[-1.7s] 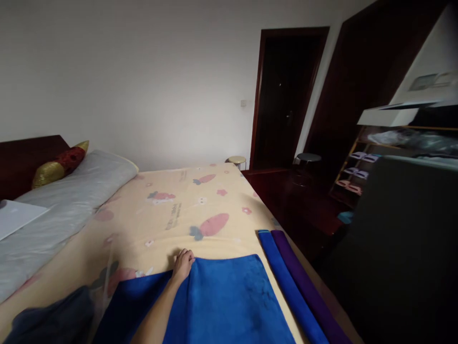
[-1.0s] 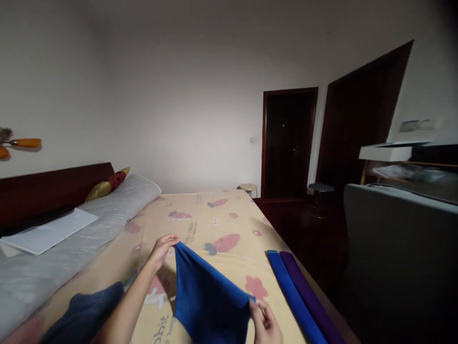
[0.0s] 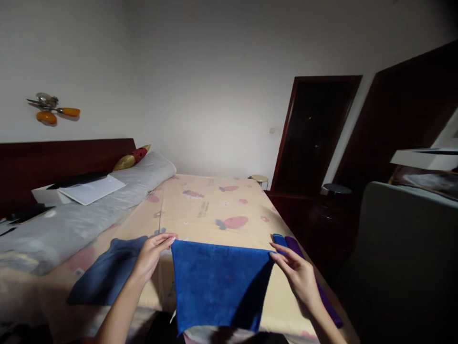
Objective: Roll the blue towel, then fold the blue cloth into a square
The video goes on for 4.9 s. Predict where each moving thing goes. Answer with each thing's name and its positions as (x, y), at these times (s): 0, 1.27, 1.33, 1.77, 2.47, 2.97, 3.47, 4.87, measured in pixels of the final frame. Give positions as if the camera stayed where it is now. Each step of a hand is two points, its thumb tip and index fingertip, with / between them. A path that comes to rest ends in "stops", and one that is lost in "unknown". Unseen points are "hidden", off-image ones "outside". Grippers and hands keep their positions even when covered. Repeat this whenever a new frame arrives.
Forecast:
bright blue towel: (220, 287) (228, 303) (228, 303) (229, 299) (225, 234) (221, 274) (221, 274) (222, 270)
left hand: (176, 239)/(176, 237) (164, 251)/(160, 249) (164, 250)/(161, 248) (151, 270)/(147, 269) (179, 239)/(175, 239) (185, 306)/(187, 307) unknown
right hand: (273, 255)/(270, 246) (300, 266)/(298, 264) (299, 266)/(297, 264) (310, 281)/(309, 281) (274, 246)/(274, 245) (260, 314)/(258, 316) (260, 314)/(258, 318) unknown

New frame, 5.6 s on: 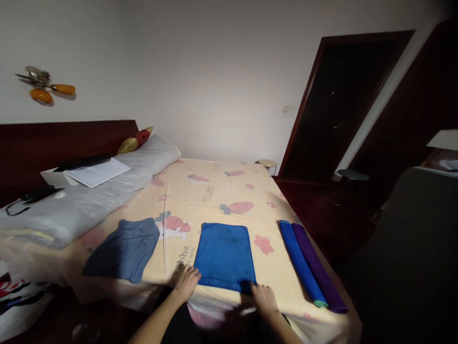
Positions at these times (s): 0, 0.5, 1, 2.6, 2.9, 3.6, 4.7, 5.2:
left hand: (195, 277)/(199, 280) (189, 281)/(195, 278) (207, 276)/(213, 267) (197, 266)/(199, 256) (192, 263)/(194, 253) (211, 277)/(215, 270) (218, 276)/(222, 264) (196, 279)/(203, 268)

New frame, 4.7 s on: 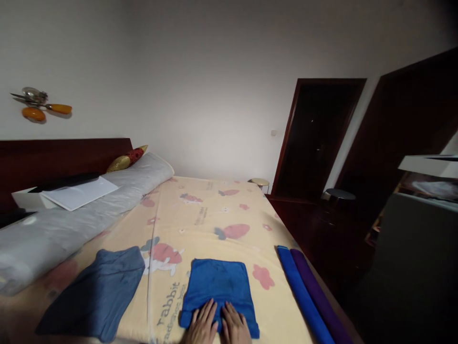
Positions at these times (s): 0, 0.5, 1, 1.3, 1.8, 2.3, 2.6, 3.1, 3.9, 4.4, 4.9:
left hand: (212, 323)/(217, 304) (186, 328)/(194, 311) (195, 324)/(203, 308) (207, 322)/(214, 308) (192, 315)/(197, 300) (192, 309)/(194, 292) (213, 321)/(220, 304) (193, 307)/(196, 292) (211, 306)/(212, 298) (189, 290)/(192, 284) (187, 284)/(190, 281)

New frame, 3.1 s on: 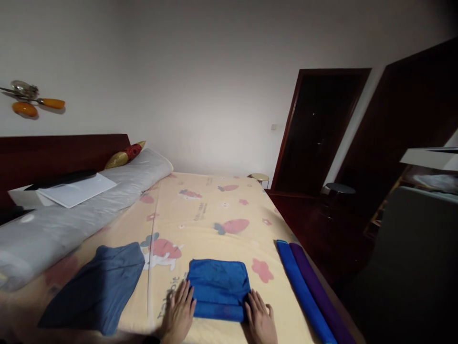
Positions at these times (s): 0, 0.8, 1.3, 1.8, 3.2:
left hand: (193, 301)/(195, 286) (210, 299)/(212, 291) (189, 284)/(192, 278) (187, 278)/(189, 275) (198, 279)/(199, 267)
right hand: (247, 306)/(247, 294) (251, 292)/(249, 290) (248, 284)/(248, 284) (251, 283)/(250, 287) (242, 286)/(242, 275)

